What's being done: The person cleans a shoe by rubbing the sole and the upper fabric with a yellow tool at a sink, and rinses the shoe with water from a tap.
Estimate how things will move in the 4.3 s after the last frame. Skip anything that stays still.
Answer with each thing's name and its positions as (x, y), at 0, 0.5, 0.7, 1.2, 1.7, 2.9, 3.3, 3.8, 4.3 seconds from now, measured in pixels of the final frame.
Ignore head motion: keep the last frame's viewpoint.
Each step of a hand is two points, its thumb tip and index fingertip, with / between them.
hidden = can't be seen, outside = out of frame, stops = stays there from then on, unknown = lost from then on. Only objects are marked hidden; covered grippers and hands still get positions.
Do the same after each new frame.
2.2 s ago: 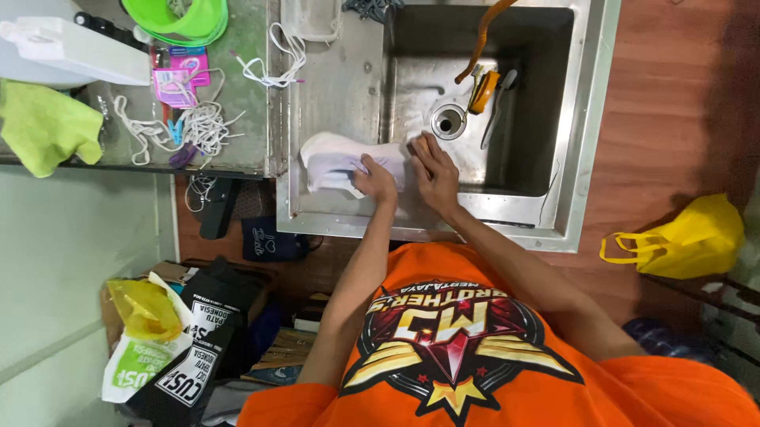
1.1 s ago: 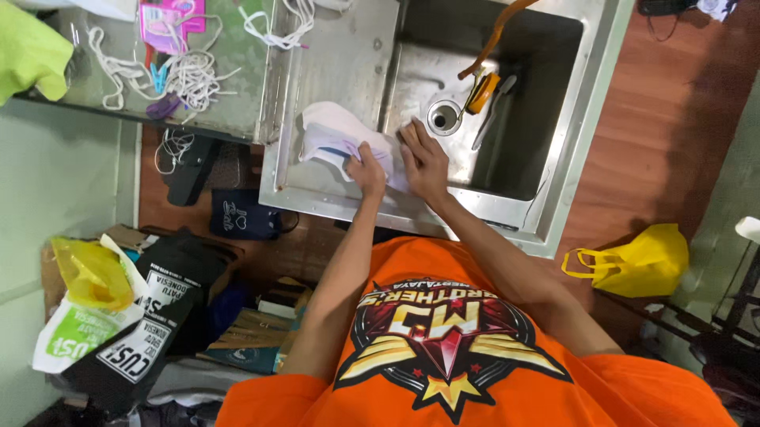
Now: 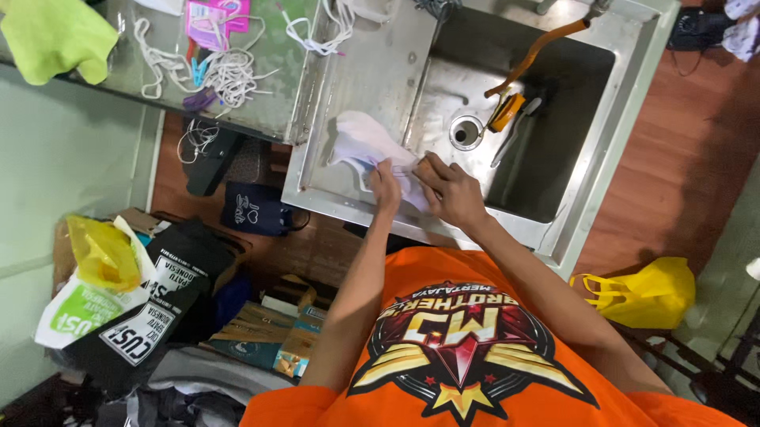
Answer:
white and purple sneaker: (374, 152) (382, 148) (375, 155) (377, 165) (381, 165) (379, 178) (379, 175) (377, 176) (373, 173)
wooden scrub brush: (426, 171) (416, 150) (401, 142) (408, 155) (424, 172) (382, 110) (394, 129) (415, 168) (415, 161)
left hand: (387, 157)/(396, 162) (395, 156)/(404, 167) (382, 162)/(391, 165) (375, 168)/(386, 172) (374, 168)/(384, 170) (373, 173)/(378, 179) (375, 175)/(380, 180) (375, 174)/(378, 178) (369, 174)/(375, 172)
right hand: (423, 184)/(417, 175) (410, 157)/(405, 148) (397, 144)/(390, 129) (404, 153)/(399, 140) (422, 171)/(414, 160) (375, 109)/(374, 92) (388, 124)/(382, 110) (409, 161)/(406, 151) (409, 159)/(407, 146)

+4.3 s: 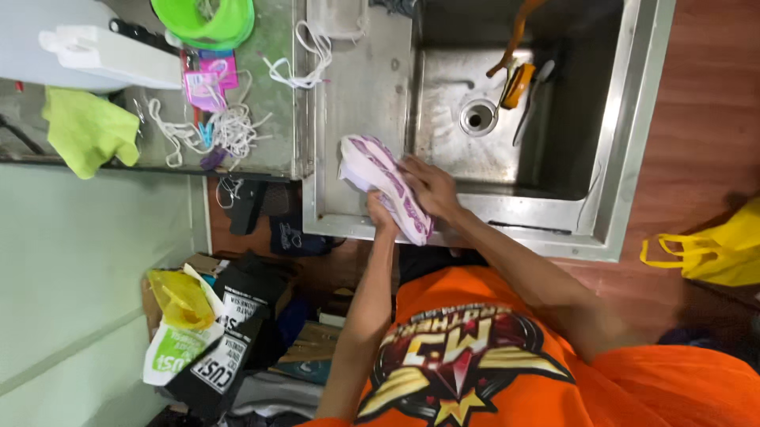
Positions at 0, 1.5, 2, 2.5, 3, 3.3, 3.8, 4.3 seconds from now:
white and purple sneaker: (384, 186) (336, 154) (334, 172) (427, 116) (425, 126) (420, 133) (425, 130) (428, 122)
wooden scrub brush: (412, 173) (379, 126) (368, 129) stops
orange tap hose: (518, 30) (518, 30) (518, 30) (518, 30) (519, 69) (553, 79) (576, 66) (575, 69)
left hand: (379, 188)/(385, 185) (320, 154)/(330, 153) (328, 170)/(328, 150) (433, 109)/(423, 111) (431, 132)/(425, 136) (429, 150)/(427, 145) (439, 135)/(437, 130) (443, 125)/(434, 122)
right hand: (404, 173)/(401, 160) (371, 141)/(363, 118) (473, 31)/(457, 31) outside (518, 105)/(517, 101) (500, 122)/(501, 121) (506, 107)/(506, 115) (503, 112)/(501, 116)

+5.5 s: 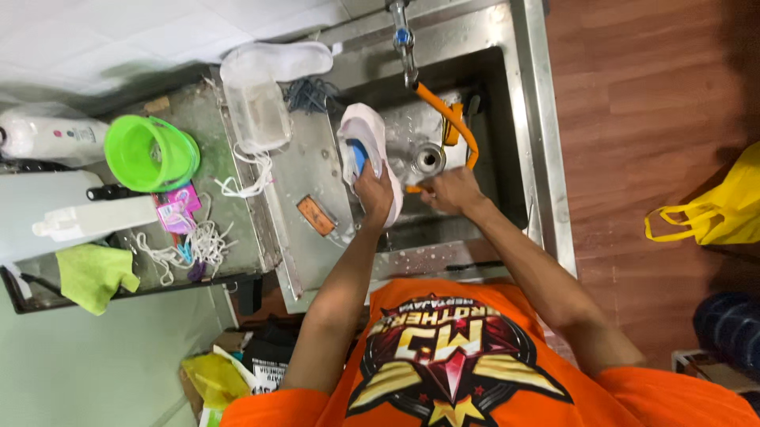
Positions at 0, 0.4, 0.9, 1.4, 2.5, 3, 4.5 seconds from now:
white and purple sneaker: (370, 160) (366, 156) (380, 151) (386, 165) (404, 170) (405, 179) (376, 207)
orange tap hose: (465, 133) (454, 141) (466, 121) (458, 124) (479, 131) (474, 130) (453, 119)
left hand: (382, 162)/(379, 169) (375, 151)/(370, 165) (378, 152)/(372, 142) (386, 170)/(383, 163) (428, 199)/(417, 194) (425, 214)/(416, 202) (363, 234)/(365, 213)
right hand: (423, 194)/(430, 194) (422, 209)/(432, 210) (458, 182)/(463, 182) (447, 183)/(449, 177) (466, 202)/(472, 206) (452, 197)/(458, 197) (426, 180)/(423, 179)

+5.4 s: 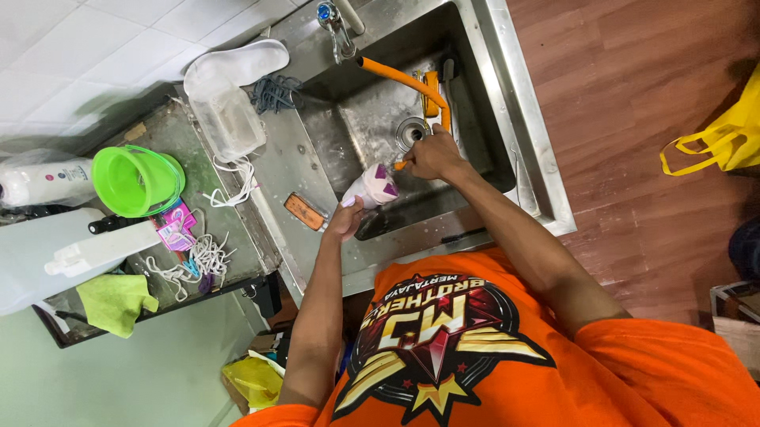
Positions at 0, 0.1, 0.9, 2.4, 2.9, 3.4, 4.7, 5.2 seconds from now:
white and purple sneaker: (370, 190) (371, 188) (288, 220) (299, 254) (320, 253) (310, 246) (313, 249) (313, 238)
wooden scrub brush: (305, 211) (305, 211) hidden (296, 211) (409, 147) (409, 112) (374, 115) (374, 115)
orange tap hose: (425, 90) (424, 92) (422, 80) (379, 83) stops
yellow toothbrush: hidden hidden hidden (425, 104) (425, 104) (425, 104) (411, 116) (369, 67)
left hand: (364, 190)/(367, 190) (355, 191)/(365, 187) (220, 238)/(241, 210) (272, 281)/(268, 253) (294, 243)/(306, 248) (293, 233)/(299, 246) (295, 231)/(302, 242) (285, 227)/(303, 235)
right hand: (408, 164)/(408, 162) (407, 169)/(408, 168) (424, 155)/(428, 153) (305, 230)/(280, 206) (410, 143)/(409, 147) (414, 107)/(405, 112) (414, 124)/(414, 114) (389, 72)/(375, 44)

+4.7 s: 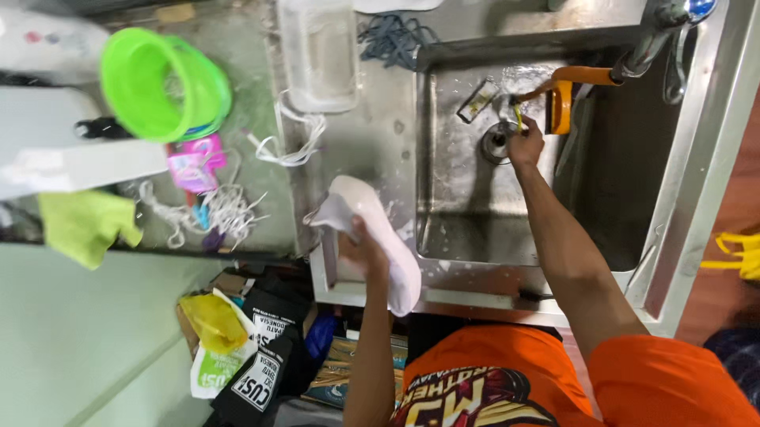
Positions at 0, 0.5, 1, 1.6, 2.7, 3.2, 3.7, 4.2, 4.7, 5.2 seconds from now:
white and purple sneaker: (372, 241) (376, 228) (376, 229) (382, 228) (394, 227) (401, 231) (396, 232) (391, 227) (384, 229) (375, 231)
yellow toothbrush: (519, 117) (644, 85) outside (315, 60) (439, 262) (442, 292) (440, 266) (442, 273) (441, 306) (431, 267)
left hand: (361, 215)/(357, 225) (353, 209)/(360, 217) (354, 207)/(365, 219) (377, 206)/(371, 215) (390, 203)/(386, 218) (399, 213)/(390, 230) (389, 213)/(388, 233) (375, 206)/(380, 223) (357, 210)/(372, 220) (347, 215)/(364, 221)
right hand: (515, 127)/(518, 114) (639, 95)/(686, 58) outside (350, 75)/(334, 58) (449, 280)/(442, 263) (451, 306)/(446, 289) (444, 279)/(440, 265) (447, 284)/(441, 272) (448, 314)/(439, 308) (440, 272)/(430, 263)

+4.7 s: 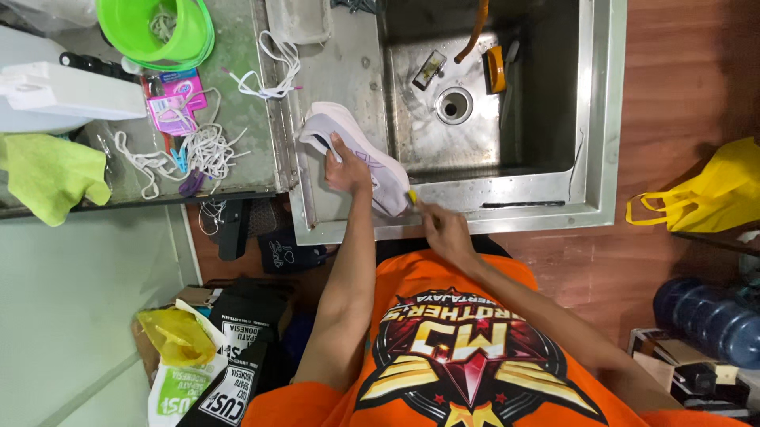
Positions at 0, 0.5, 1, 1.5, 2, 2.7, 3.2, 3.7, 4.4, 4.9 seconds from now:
white and purple sneaker: (357, 157) (350, 159) (342, 164) (340, 166) (338, 165) (340, 165) (342, 163) (341, 165) (344, 161) (343, 158)
yellow toothbrush: (416, 200) (402, 166) (401, 195) (384, 184) (387, 215) (393, 208) (406, 209) (406, 209) (403, 201) (406, 208)
left hand: (332, 135)/(346, 153) (323, 140)/(339, 154) (316, 144)/(332, 160) (314, 154)/(333, 166) (312, 152)/(330, 159) (310, 157)/(331, 162) (310, 160)/(327, 158) (309, 160)/(326, 160) (312, 157)/(332, 158) (313, 153)/(330, 153)
right hand: (423, 214)/(415, 213) (412, 180)/(402, 174) (410, 208)/(404, 208) (392, 196)/(388, 195) (400, 226)/(394, 223) (403, 219)/(397, 214) (412, 221)/(408, 217) (415, 222)/(409, 217) (410, 211)/(405, 210) (414, 220)/(411, 221)

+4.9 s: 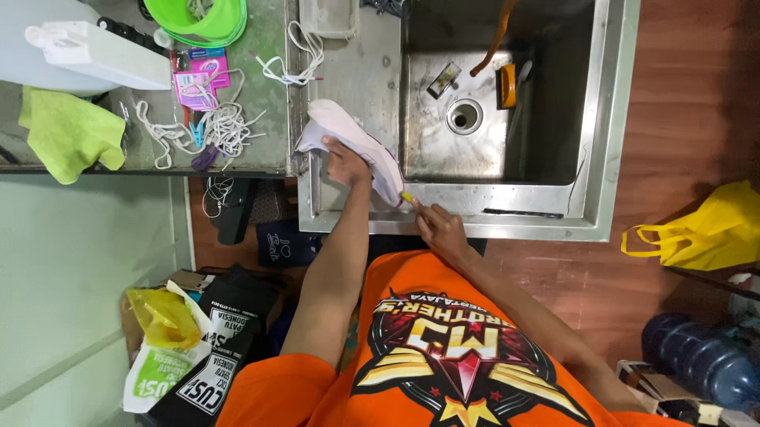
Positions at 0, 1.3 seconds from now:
white and purple sneaker: (354, 149) (369, 138)
yellow toothbrush: (410, 200) (392, 149)
left hand: (327, 140)/(342, 143) (350, 117)/(363, 135)
right hand: (416, 214)/(413, 213) (401, 159)/(401, 160)

